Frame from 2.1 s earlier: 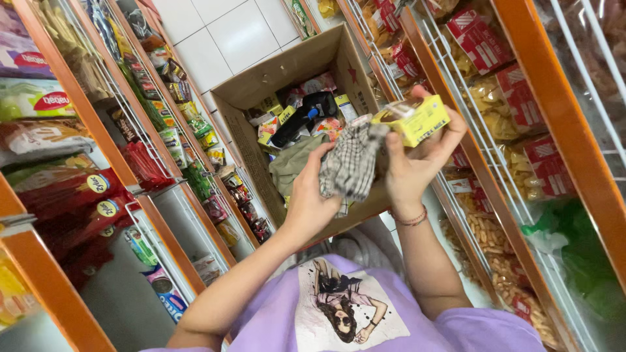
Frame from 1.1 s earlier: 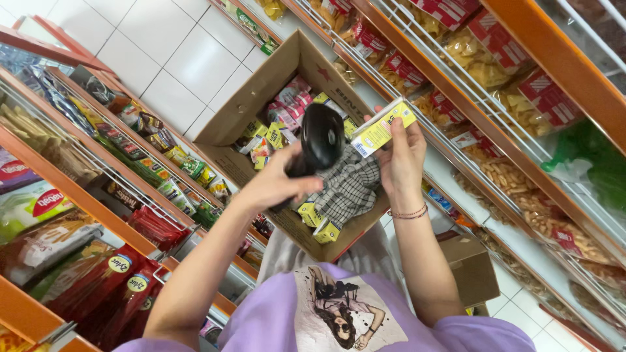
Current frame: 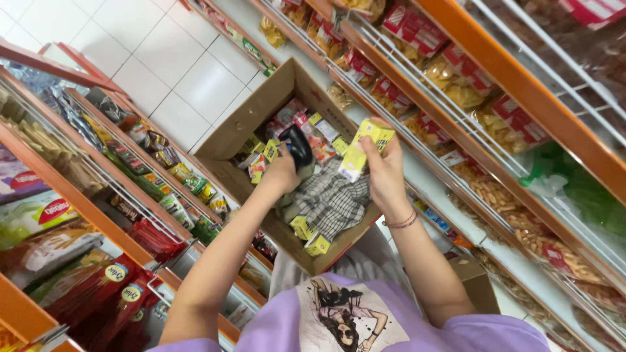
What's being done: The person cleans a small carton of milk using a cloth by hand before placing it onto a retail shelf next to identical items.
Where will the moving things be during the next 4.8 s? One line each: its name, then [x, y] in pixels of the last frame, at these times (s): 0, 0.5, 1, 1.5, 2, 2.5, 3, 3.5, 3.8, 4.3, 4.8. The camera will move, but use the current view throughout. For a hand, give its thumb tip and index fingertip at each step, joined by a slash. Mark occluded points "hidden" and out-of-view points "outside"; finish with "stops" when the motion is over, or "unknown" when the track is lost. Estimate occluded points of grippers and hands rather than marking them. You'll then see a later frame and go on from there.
small yellow Ultra Milk carton: [365, 150] [405, 67] hidden hidden hidden hidden hidden hidden hidden hidden hidden
black-and-white checkered cloth: [331, 200] [331, 200] [331, 200] [331, 200] [331, 200] [331, 200] [331, 200] [331, 200] [274, 171] [156, 108] [197, 102]
black handheld barcode scanner: [295, 149] hidden hidden hidden hidden hidden hidden [236, 132] stops
left hand: [299, 178]/[277, 140] [393, 126]/outside unknown
right hand: [366, 137]/[369, 120] [387, 106]/[423, 6] unknown

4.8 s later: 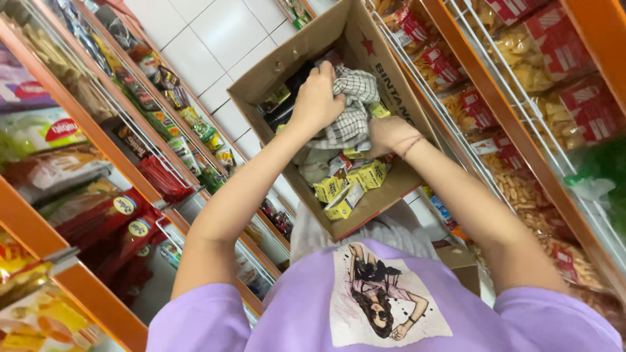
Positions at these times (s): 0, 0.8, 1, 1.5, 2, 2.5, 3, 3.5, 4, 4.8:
small yellow Ultra Milk carton: [379, 112] [410, 170] [424, 171] [436, 167] [450, 161] [468, 153] [421, 140] [401, 192] [447, 166] [415, 147]
black-and-white checkered cloth: [347, 106] [421, 118] [421, 118] [421, 118] [421, 118] [421, 118] [421, 118] [421, 118] [421, 118] [329, 89]
olive green cloth: [317, 163] [332, 162] [358, 165] [540, 200] [552, 219] [408, 188] [468, 207] [463, 176] [476, 192] [415, 242]
left hand: [341, 96]/[332, 76] [340, 149]/[347, 145] [347, 154]/[352, 138] [442, 205]/[480, 156] [428, 212]/[465, 168] [361, 190]/[373, 158] [385, 204]/[404, 178] [387, 199]/[369, 146] [413, 189]/[408, 166] [328, 94]/[301, 79]
right hand: [371, 158]/[383, 140] [414, 187]/[416, 145] [431, 190]/[424, 138] [433, 175]/[423, 139] [428, 178]/[430, 135] [520, 163]/[457, 123] [443, 150]/[414, 128] [423, 163]/[393, 146] [466, 179]/[428, 111] [430, 154]/[413, 115]

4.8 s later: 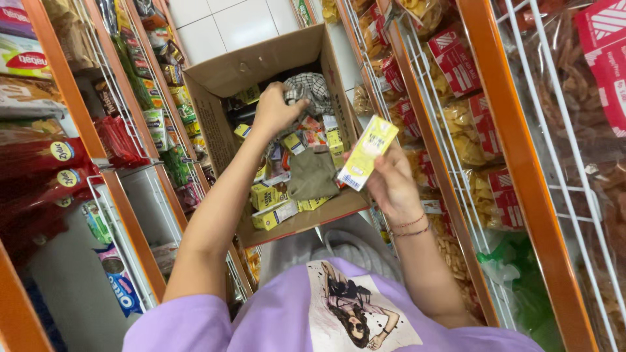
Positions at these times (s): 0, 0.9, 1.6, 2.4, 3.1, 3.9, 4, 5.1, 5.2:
small yellow Ultra Milk carton: [367, 153] hidden hidden [386, 141] [370, 155] [380, 103] [368, 97] stops
black-and-white checkered cloth: [307, 95] [323, 101] [307, 96] [337, 162] [317, 128] [306, 121] [296, 91] stops
black handheld barcode scanner: [260, 95] [260, 95] [260, 95] [260, 95] [260, 95] [260, 95] [280, 76] [305, 136] [310, 144]
left hand: [307, 101]/[287, 84] [327, 171]/[342, 143] [336, 171]/[351, 144] [330, 170]/[327, 140] [350, 163]/[335, 129] [315, 108]/[312, 95] [285, 98]/[284, 83] [300, 168]/[304, 138] [304, 176]/[309, 147]
right hand: [377, 158]/[371, 124] [375, 127]/[352, 104] [357, 152]/[355, 123] [416, 131]/[399, 103] [372, 161]/[360, 136] [388, 105]/[390, 78] [370, 98]/[384, 69] [375, 93]/[391, 77] [375, 91]/[390, 76]

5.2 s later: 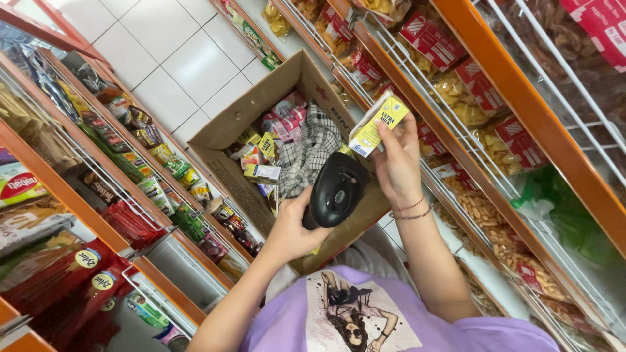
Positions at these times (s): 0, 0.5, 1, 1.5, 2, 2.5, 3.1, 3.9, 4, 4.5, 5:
small yellow Ultra Milk carton: [379, 124] [383, 124] [416, 124] hidden hidden hidden hidden hidden hidden hidden hidden
olive green cloth: [325, 198] [325, 198] [325, 198] [325, 198] [325, 198] [325, 198] [325, 198] [325, 198] [325, 198] [309, 183] [249, 168]
black handheld barcode scanner: [335, 192] [304, 148] [242, 129] stops
left hand: [333, 222]/[330, 192] [298, 187]/[285, 143] [379, 174]/[376, 92] unknown
right hand: [383, 123]/[392, 104] [385, 124]/[393, 104] [415, 128]/[433, 68] unknown

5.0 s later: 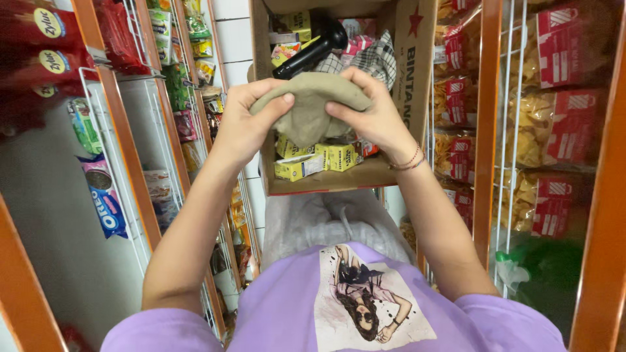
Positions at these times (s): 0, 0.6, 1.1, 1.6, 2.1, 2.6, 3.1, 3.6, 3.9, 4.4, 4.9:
small yellow Ultra Milk carton: hidden hidden hidden [436, 143] [499, 133] [526, 137] [531, 145] [562, 171] [500, 180] [542, 158] [524, 131]
olive green cloth: [311, 104] [320, 121] [308, 109] [350, 109] [464, 161] [442, 173] [481, 138] [429, 159] [479, 141] [486, 171] [402, 168]
left hand: [294, 98]/[301, 89] [313, 110]/[314, 79] [293, 111]/[304, 91] [354, 115]/[344, 63] [453, 188]/[509, 170] [449, 204]/[498, 196] [506, 160]/[532, 95] [441, 175]/[433, 131] [515, 189]/[493, 111] [479, 191]/[536, 152] [412, 190]/[421, 158]
right hand: [330, 105]/[333, 92] [334, 139]/[332, 107] [355, 151]/[339, 144] [452, 137]/[442, 107] [515, 165]/[498, 108] [614, 148]/[550, 77] [552, 162]/[529, 99] outside/[572, 116] [540, 177]/[502, 139] [586, 176]/[533, 103] [560, 135]/[515, 104]

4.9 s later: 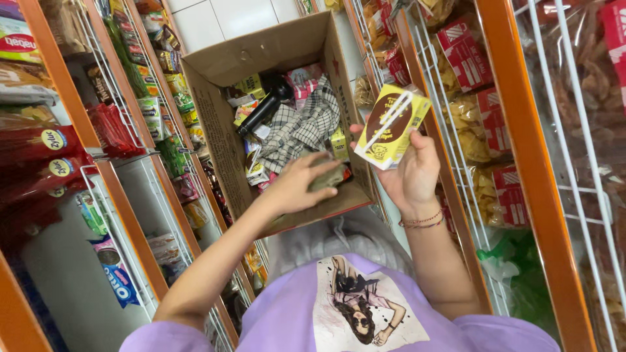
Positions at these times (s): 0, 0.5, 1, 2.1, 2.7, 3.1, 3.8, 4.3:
small yellow Ultra Milk carton: [392, 126] [386, 146] [373, 140] [360, 172] [362, 151] [330, 151] [394, 123] [406, 94]
black-and-white checkered cloth: [299, 127] [309, 115] [335, 120] [345, 155] [312, 187] [289, 142] [328, 149] [349, 143]
olive green cloth: [326, 174] [307, 171] stops
black handheld barcode scanner: [266, 102] [266, 102] [266, 102] [266, 102] [266, 102] [266, 102] [266, 102] [315, 76]
left hand: [332, 195]/[338, 162] [293, 141]/[301, 121] [346, 162]/[340, 96] [346, 171]/[349, 128] [313, 176]/[309, 141] [327, 162]/[315, 108] [341, 179]/[347, 150] [321, 115]/[310, 82]
right hand: [416, 126]/[385, 103] [385, 142]/[379, 127] [378, 138]/[380, 101] [371, 157]/[351, 138] [379, 148]/[369, 117] [344, 161]/[340, 125] [420, 116]/[397, 71] [420, 85]/[409, 68]

